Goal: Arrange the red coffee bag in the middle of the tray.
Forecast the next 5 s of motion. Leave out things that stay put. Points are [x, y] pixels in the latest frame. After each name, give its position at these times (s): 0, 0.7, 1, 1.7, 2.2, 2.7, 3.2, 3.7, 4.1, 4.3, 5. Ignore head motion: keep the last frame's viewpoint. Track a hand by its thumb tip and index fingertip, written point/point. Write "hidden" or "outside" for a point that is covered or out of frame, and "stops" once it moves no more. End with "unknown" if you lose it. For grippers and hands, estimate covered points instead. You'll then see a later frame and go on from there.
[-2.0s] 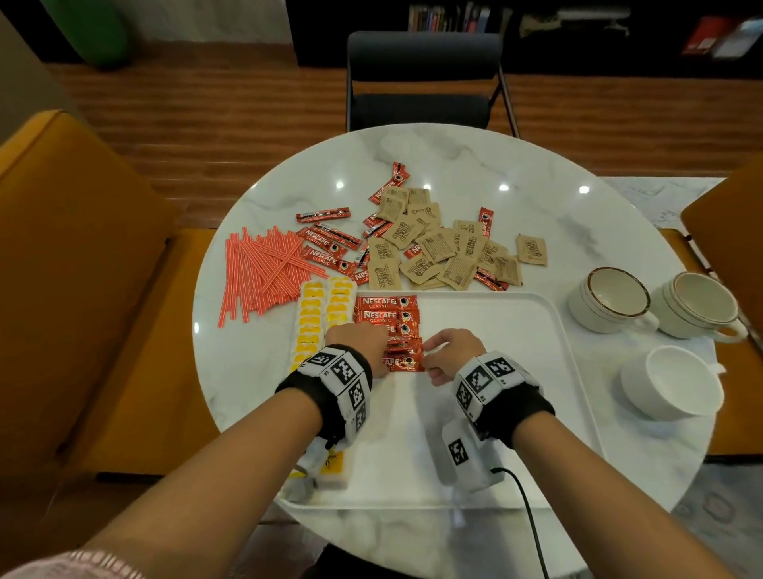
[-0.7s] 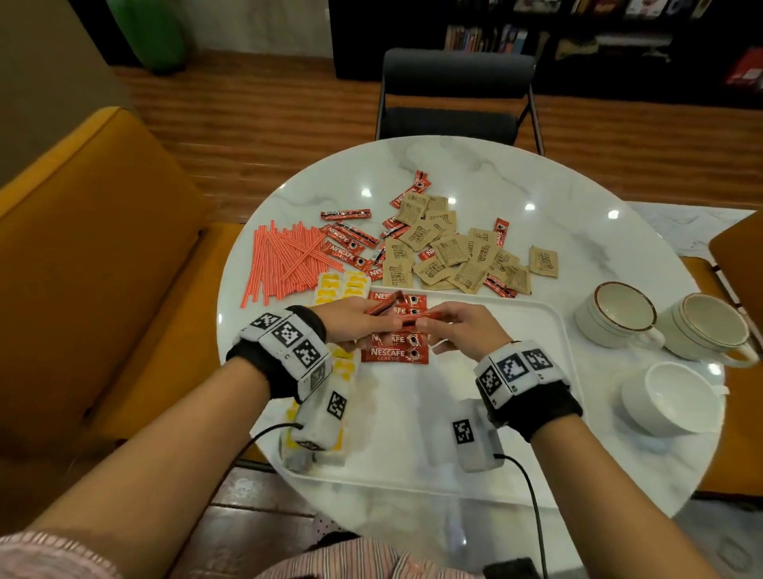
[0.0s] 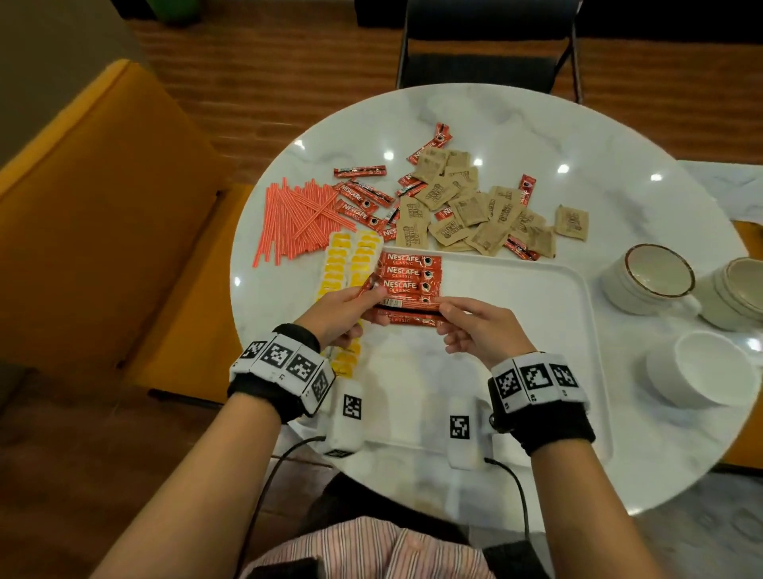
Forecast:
red Nescafe coffee sachet: [410, 306] [407, 328] [417, 335] [402, 330] stops
red Nescafe coffee sachet: [368, 285] [376, 299] [367, 294] [349, 283] [348, 280] [401, 297] [422, 315] [418, 326] [411, 348] [415, 352] [407, 352]
left hand: [386, 287]/[388, 300] [389, 315]/[392, 312] [382, 296]/[375, 305] [360, 280]/[356, 292] [360, 281]/[354, 295] [398, 300]/[399, 314] [409, 306]/[415, 308] [416, 308]/[407, 293] [416, 347]/[416, 336] [410, 350]/[414, 336] [399, 353]/[394, 333]
right hand: [441, 307]/[432, 301] [443, 334]/[441, 325] [448, 342]/[445, 335] [432, 332]/[437, 337] [438, 326]/[439, 325] [421, 299]/[427, 277] [443, 324]/[448, 316] [418, 347]/[427, 338] [435, 333]/[438, 320] [439, 343]/[440, 342] [435, 358]/[439, 357]

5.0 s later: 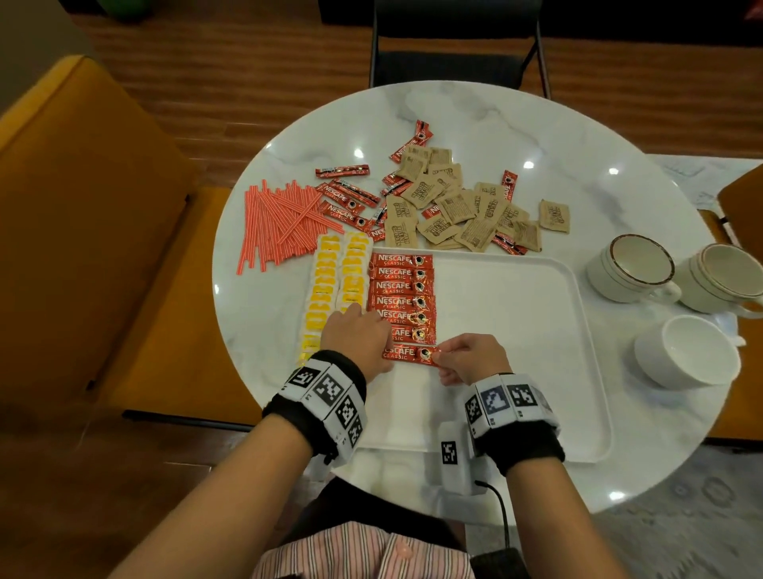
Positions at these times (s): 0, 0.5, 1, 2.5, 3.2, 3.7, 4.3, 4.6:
red Nescafe coffee sachet: [345, 216] [345, 216] [345, 216] [364, 204] [411, 159] [431, 195] [434, 296] [419, 270]
red Nescafe coffee sachet: hidden hidden hidden hidden [371, 187] [400, 157] [432, 238] [384, 228]
left hand: [397, 355]/[390, 335] [395, 346]/[386, 327] [401, 332]/[390, 321] [344, 220]/[345, 201] [356, 188]/[357, 182] [406, 179]/[399, 181] [449, 261]/[436, 265] [410, 247]/[398, 256]
right hand: [434, 357]/[438, 356] [430, 354]/[435, 356] [436, 329]/[446, 337] [376, 225]/[375, 224] [406, 148]/[416, 132] [442, 181]/[442, 178] [428, 273]/[451, 255] [415, 288]/[420, 284]

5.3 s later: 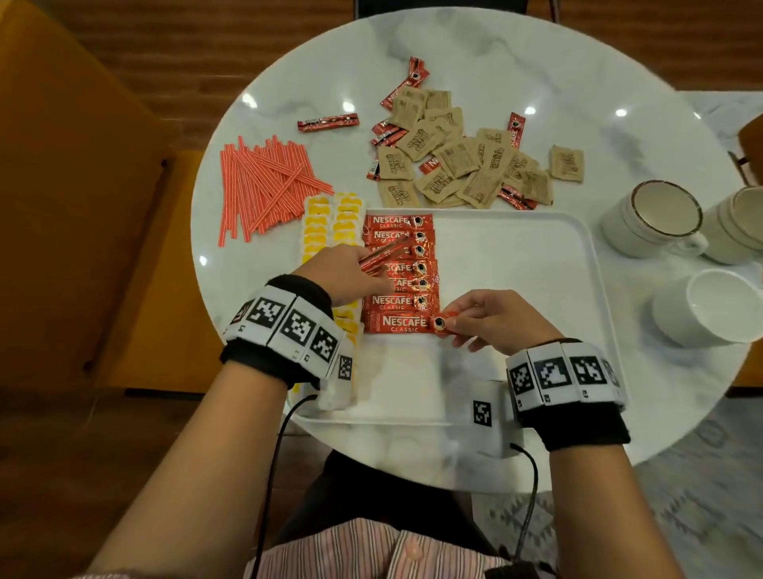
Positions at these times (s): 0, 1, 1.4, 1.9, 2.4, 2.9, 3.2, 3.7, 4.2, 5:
red Nescafe coffee sachet: [408, 322] [398, 339] stops
red Nescafe coffee sachet: [384, 253] [356, 244] [357, 248] [364, 255] [410, 290] [411, 302] [416, 297] [440, 309] [420, 370] [400, 360]
red Nescafe coffee sachet: hidden hidden hidden hidden hidden hidden [399, 272] [402, 292] [379, 302] [369, 303]
red Nescafe coffee sachet: hidden hidden hidden hidden hidden hidden [391, 270] [387, 290] [372, 296] [359, 298]
left hand: [399, 281]/[385, 282] [372, 257]/[361, 268] [374, 260]/[362, 272] [380, 263]/[380, 280] [426, 315]/[415, 320] [435, 271]/[417, 313] [419, 287]/[398, 305] [412, 316]/[402, 321] [395, 314]/[379, 317] [379, 321]/[361, 324]
right hand: [442, 320]/[444, 317] [433, 336]/[440, 339] [435, 335]/[439, 336] [446, 318]/[450, 317] [418, 299]/[420, 272] [417, 302]/[425, 294] [447, 290]/[440, 284] [464, 310]/[464, 286] [448, 372]/[453, 363] [431, 355]/[448, 349]

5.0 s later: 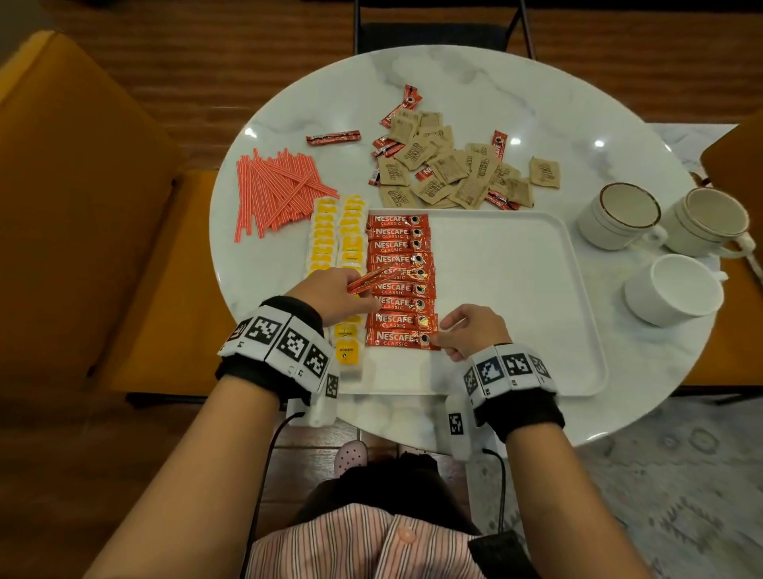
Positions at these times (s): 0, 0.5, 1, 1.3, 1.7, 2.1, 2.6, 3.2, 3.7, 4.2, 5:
red Nescafe coffee sachet: [374, 283] [373, 286] [376, 286] [371, 286] [373, 286] [401, 306] [416, 303] [421, 323] [429, 363] [406, 358] [399, 357]
red Nescafe coffee sachet: [366, 278] [366, 283] [369, 282] [364, 282] [366, 282] [395, 303] [410, 276] [398, 278] [380, 270] [364, 271] [364, 275]
left hand: [384, 298]/[368, 301] [383, 301]/[366, 306] [385, 306]/[367, 304] [380, 304]/[363, 303] [386, 301]/[367, 306] [414, 319]/[405, 332] [410, 287]/[405, 308] [421, 306]/[404, 304] [406, 277]/[391, 283] [389, 275]/[363, 301] [385, 270]/[364, 298]
right hand: [429, 335]/[445, 327] [431, 332]/[439, 324] [399, 357]/[429, 313] [400, 350]/[428, 309] [398, 345]/[429, 310] [410, 304]/[409, 282] [437, 307]/[435, 295] [446, 314]/[436, 298] [457, 353]/[453, 339] [438, 356]/[444, 348] [429, 346]/[444, 341]

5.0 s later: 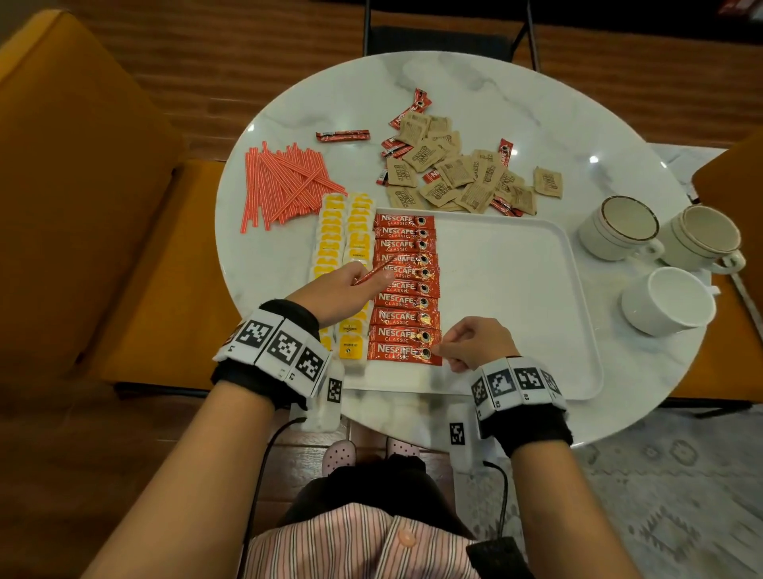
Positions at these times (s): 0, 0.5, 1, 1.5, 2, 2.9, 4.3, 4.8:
red Nescafe coffee sachet: [373, 271] [424, 309] [426, 310] [429, 337] [415, 375] [411, 378] hidden hidden
red Nescafe coffee sachet: [505, 208] [505, 208] [505, 208] [505, 208] [505, 208] [505, 208] [498, 201] [520, 160]
left hand: [395, 268]/[372, 294] [418, 306]/[414, 316] [401, 285]/[405, 298] [394, 325]/[400, 315] [388, 353]/[393, 351] [397, 369]/[389, 349] [428, 175]/[415, 175] [452, 178]/[431, 177]
right hand: [431, 345]/[447, 340] [434, 309]/[438, 292] [456, 318]/[464, 310] [458, 334]/[462, 320] [444, 371]/[446, 370] [436, 369]/[444, 364] [499, 206]/[508, 199] [518, 173]/[533, 165]

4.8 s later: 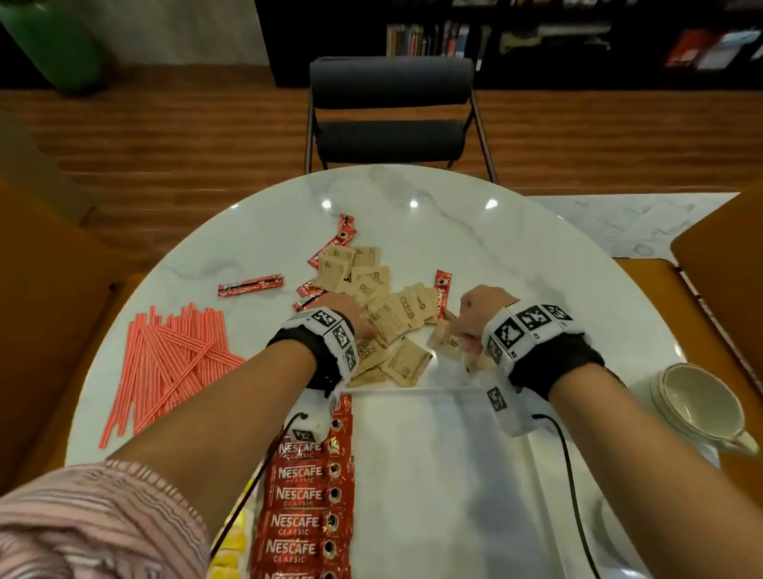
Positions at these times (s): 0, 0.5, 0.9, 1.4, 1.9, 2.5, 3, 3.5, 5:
red Nescafe coffee sachet: [451, 315] [460, 259] [430, 265] [431, 260] [381, 250] [369, 272] [327, 381] [304, 465] [299, 435]
red Nescafe coffee sachet: [442, 291] [442, 291] [426, 289] [449, 299] hidden hidden [336, 389] [311, 462] hidden
red Nescafe coffee sachets: [309, 294] [309, 294] [319, 293] [304, 286] [323, 284] [308, 280] [291, 338] [278, 372] [237, 399]
pile of brown sugar packets: [389, 316] [392, 320] [374, 322] [374, 322] [371, 318] [368, 327] stops
left hand: [377, 330]/[353, 330] [359, 324]/[353, 319] [303, 305]/[306, 287] [311, 303]/[282, 292] [327, 306]/[304, 311] [289, 289]/[288, 293] [298, 337]/[298, 368] [310, 406]/[290, 435] [252, 396]/[264, 413]
right hand: [450, 331]/[464, 326] [457, 276]/[467, 278] [430, 293]/[431, 274] [428, 280]/[433, 284] [387, 271]/[390, 268] [359, 283]/[361, 296] [318, 384]/[312, 374] [289, 434]/[280, 452] [358, 422]/[356, 412]

